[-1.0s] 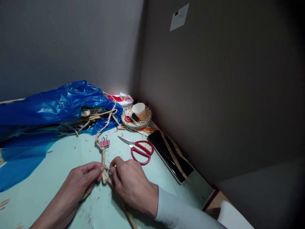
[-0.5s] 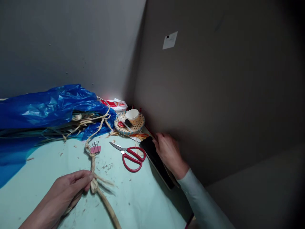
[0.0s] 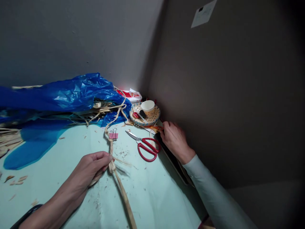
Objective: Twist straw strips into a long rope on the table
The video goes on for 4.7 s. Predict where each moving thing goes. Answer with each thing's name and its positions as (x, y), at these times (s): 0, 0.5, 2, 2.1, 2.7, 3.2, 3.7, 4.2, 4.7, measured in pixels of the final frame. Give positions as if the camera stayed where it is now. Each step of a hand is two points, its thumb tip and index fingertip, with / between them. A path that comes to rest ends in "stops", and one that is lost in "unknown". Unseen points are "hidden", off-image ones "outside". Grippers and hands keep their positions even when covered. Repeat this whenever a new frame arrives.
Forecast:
flat straw strip: (180, 165) hidden (138, 214) (139, 215) (144, 210) (149, 205) (145, 201) (146, 211) (147, 205)
left hand: (116, 155)/(110, 165) (116, 155)/(112, 163) (117, 159)/(110, 169) (116, 159)/(111, 169) (116, 161)/(112, 168) (116, 161)/(113, 163) (114, 160)/(112, 164) (106, 163)/(107, 170) (109, 177)/(113, 169)
right hand: (165, 131)/(165, 130) (145, 143)/(143, 147) (120, 160)/(122, 166) (120, 161)/(122, 165) (114, 168)/(112, 169) (120, 156)/(120, 162) (110, 161)/(110, 171) (113, 161)/(111, 172) (112, 164)/(118, 173)

